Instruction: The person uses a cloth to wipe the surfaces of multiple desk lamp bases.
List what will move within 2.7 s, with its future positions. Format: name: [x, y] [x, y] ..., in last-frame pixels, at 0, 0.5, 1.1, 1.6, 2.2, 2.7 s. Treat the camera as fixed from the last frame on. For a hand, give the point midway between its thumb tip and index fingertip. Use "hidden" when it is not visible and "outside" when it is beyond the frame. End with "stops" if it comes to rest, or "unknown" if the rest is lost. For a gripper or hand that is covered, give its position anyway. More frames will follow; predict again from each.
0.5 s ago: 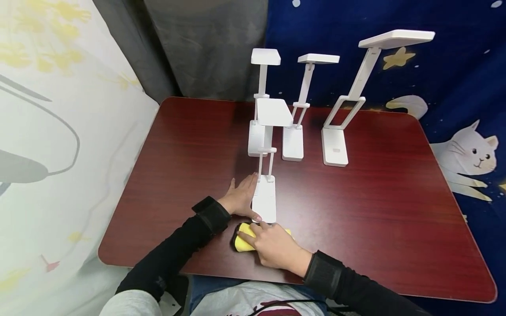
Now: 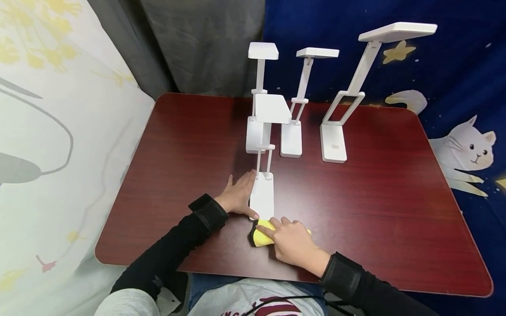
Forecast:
white folding desk lamp: [265, 153] [264, 153] [216, 141] [211, 113] [221, 91] [221, 91]
yellow and black cloth: [264, 233] [289, 227] [316, 214] [332, 212] [351, 214] [368, 200]
right hand: [271, 235] [297, 229] [324, 215] [339, 215] [359, 214] [374, 201]

